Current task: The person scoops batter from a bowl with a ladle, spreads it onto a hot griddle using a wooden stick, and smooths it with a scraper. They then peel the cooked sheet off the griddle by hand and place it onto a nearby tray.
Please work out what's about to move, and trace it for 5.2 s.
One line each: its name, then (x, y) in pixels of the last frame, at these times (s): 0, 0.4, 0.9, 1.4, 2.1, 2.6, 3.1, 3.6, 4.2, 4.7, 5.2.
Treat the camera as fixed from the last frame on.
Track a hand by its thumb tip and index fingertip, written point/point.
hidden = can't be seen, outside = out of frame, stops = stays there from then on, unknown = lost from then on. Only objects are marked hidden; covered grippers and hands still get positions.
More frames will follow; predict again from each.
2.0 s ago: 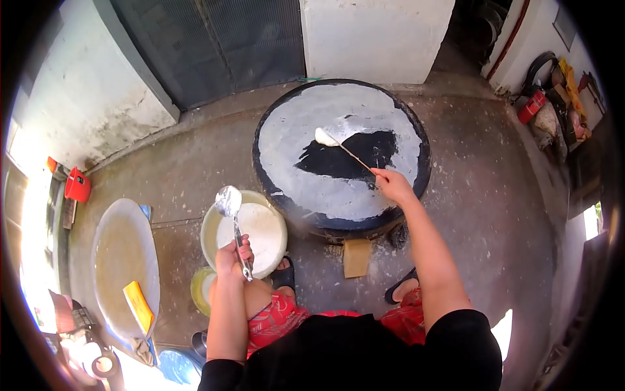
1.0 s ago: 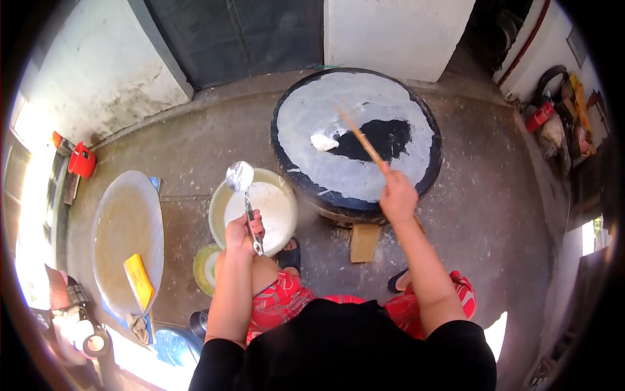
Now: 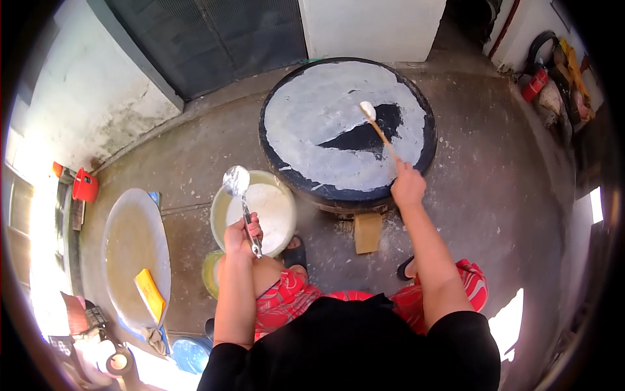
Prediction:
metal ladle: (244, 204) (248, 203) (250, 204) (249, 207) (244, 211) (241, 213) (242, 214) (241, 214) (248, 208) (323, 206) (331, 199)
wooden spreading stick: (385, 141) (404, 143) (416, 143) (388, 149) (350, 166) (345, 180) (397, 173) (411, 183) (422, 182) (383, 195) (365, 203)
right hand: (399, 180)/(399, 162) (412, 182)/(413, 166) (432, 165)/(430, 159) (415, 177)/(412, 170) (381, 187)/(377, 180) (371, 215)/(366, 197) (404, 214)/(405, 195) (414, 221)/(419, 204) (426, 208)/(424, 199) (399, 224)/(396, 215) (376, 224)/(375, 210)

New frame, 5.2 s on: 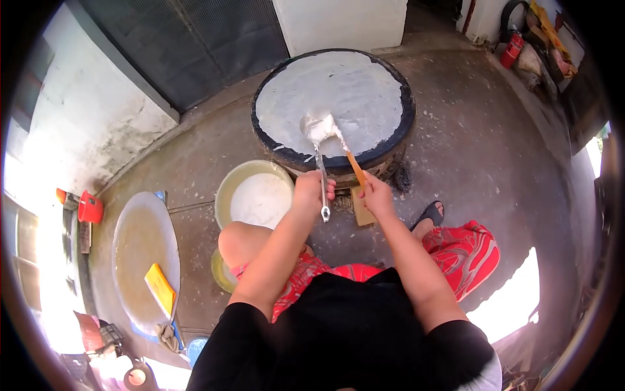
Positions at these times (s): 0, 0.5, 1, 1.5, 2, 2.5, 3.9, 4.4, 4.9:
metal ladle: (319, 159) (254, 144) (232, 225) (249, 213) stops
wooden spreading stick: (353, 164) (307, 201) (364, 148) (359, 111) (347, 96) (355, 102) (379, 100) (376, 107) (313, 104)
left hand: (320, 170)/(327, 174) (240, 168)/(259, 157) (227, 232)/(237, 232) (234, 234)/(239, 236) (262, 133)/(268, 129) (310, 128)/(317, 130) (312, 128)/(319, 130) (316, 130)/(324, 132) (319, 130)/(327, 133)
right hand: (367, 182)/(364, 170) (337, 207)/(331, 203) (375, 181)/(375, 161) (372, 128)/(368, 121) (358, 115)/(359, 110) (362, 114)/(359, 108) (386, 114)/(384, 109) (379, 121)/(376, 118) (332, 120)/(329, 113)

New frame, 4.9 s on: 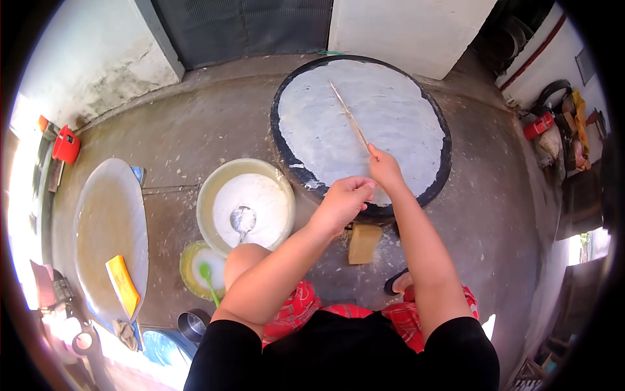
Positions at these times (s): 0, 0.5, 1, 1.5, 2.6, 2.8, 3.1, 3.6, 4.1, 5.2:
wooden spreading stick: (355, 127) (383, 152) (369, 163) (384, 162) (387, 179) (348, 190) (244, 245) (214, 269) (211, 270) (214, 275)
left hand: (372, 185)/(376, 186) (366, 181)/(369, 182) (369, 188)/(372, 189) (362, 187)/(366, 188) (293, 153)/(300, 143) (167, 190)/(172, 172) (221, 282)/(205, 275) (216, 309)/(215, 306) (213, 301)/(215, 301) (209, 308)/(207, 306)
right hand: (371, 155)/(368, 145) (387, 169)/(380, 164) (392, 199)/(388, 186) (411, 202)/(408, 188) (397, 226)/(400, 202) (383, 247)/(384, 218) (312, 272)/(296, 248) (230, 267)/(229, 265) (234, 268)/(227, 265) (236, 263)/(232, 262)

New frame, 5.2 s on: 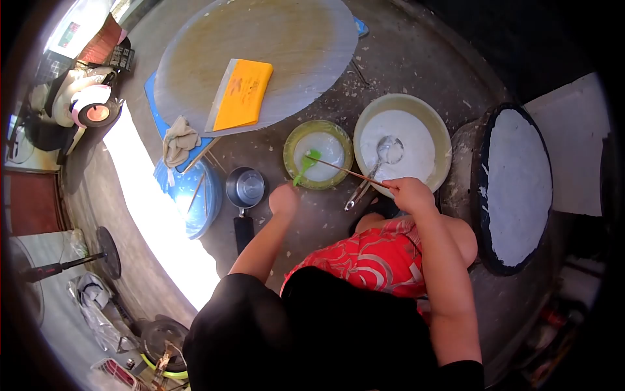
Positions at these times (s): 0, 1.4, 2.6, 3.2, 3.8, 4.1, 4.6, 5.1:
wooden spreading stick: (356, 175) (437, 158) (439, 163) stops
yellow scraper: (240, 95) (240, 95) (447, 223) (486, 212) (486, 208) (485, 206) (500, 241) (505, 263)
left hand: (295, 190)/(292, 187) (269, 116)/(248, 91) (490, 250)/(511, 248) (466, 187)/(470, 177) (479, 181)/(490, 167) (479, 174)/(483, 167) (488, 190)/(488, 187) (485, 194)/(482, 194)
right hand: (396, 188)/(388, 182) (427, 201)/(423, 191) (486, 254)/(495, 250) (496, 220)/(498, 224) (494, 214)/(496, 216) (494, 212)/(496, 215) (501, 248)/(503, 245) (504, 272)/(508, 268)

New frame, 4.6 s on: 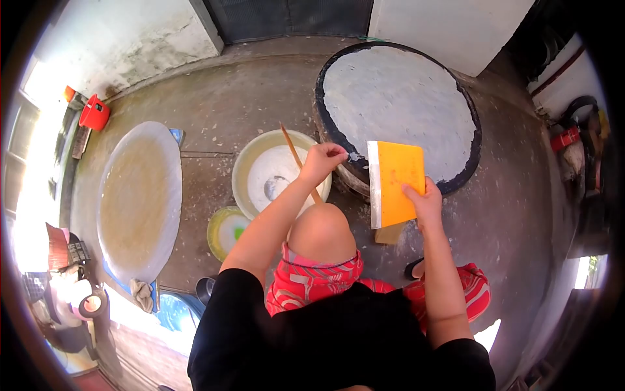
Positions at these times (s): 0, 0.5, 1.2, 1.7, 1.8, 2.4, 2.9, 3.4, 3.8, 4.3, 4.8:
yellow scraper: (396, 183) (413, 194) (386, 189) (396, 201) (403, 203) (483, 188) (491, 130) (464, 71) (409, 41) (291, 153) (371, 230)
left hand: (344, 156)/(344, 153) (332, 169)/(334, 169) (220, 243)/(221, 242) (227, 251)/(226, 249) (228, 251)/(226, 250) (219, 246)/(216, 246) (283, 195)/(282, 191) (361, 147)/(361, 145) (349, 141)/(352, 138) (342, 153)/(346, 146) (327, 178)/(331, 172)
right hand: (405, 186)/(409, 179) (424, 204)/(428, 196) (397, 191)/(405, 181) (407, 204)/(413, 187) (417, 207)/(424, 191) (486, 193)/(492, 187) (494, 136)/(506, 130) (472, 81)/(479, 72) (419, 40)/(416, 28) (316, 91)/(302, 91) (409, 194)/(407, 192)

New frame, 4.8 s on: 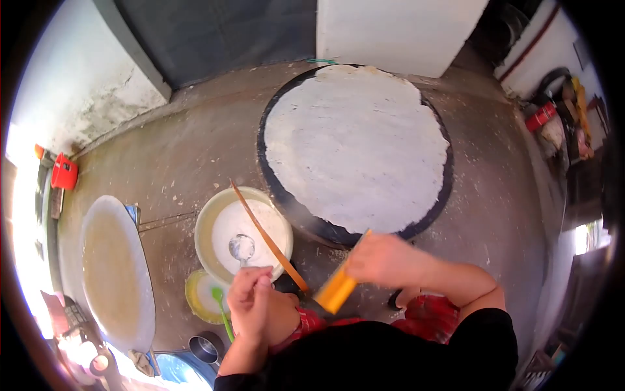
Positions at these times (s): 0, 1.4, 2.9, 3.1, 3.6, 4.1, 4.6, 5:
yellow scraper: (341, 282) (373, 283) (368, 281) (367, 282) (366, 284) (367, 284) (398, 286) (346, 165)
thin round white pancake sheet: (355, 149) (358, 145) (364, 140) (363, 134) (362, 118) (348, 158) (342, 143) (193, 118)
left hand: (267, 279)/(270, 270) (323, 228)/(334, 214) (349, 200)/(359, 185) (340, 198)/(345, 186) (323, 188)/(332, 181) (292, 209)/(280, 202) (260, 142)/(255, 145) (23, 174)/(25, 173)
right hand: (364, 273)/(361, 270) (387, 298)/(392, 285) (381, 296)/(385, 286) (381, 297)/(384, 287) (379, 298)/(383, 288) (383, 298)/(385, 286) (443, 264)/(436, 250) (356, 64)/outside

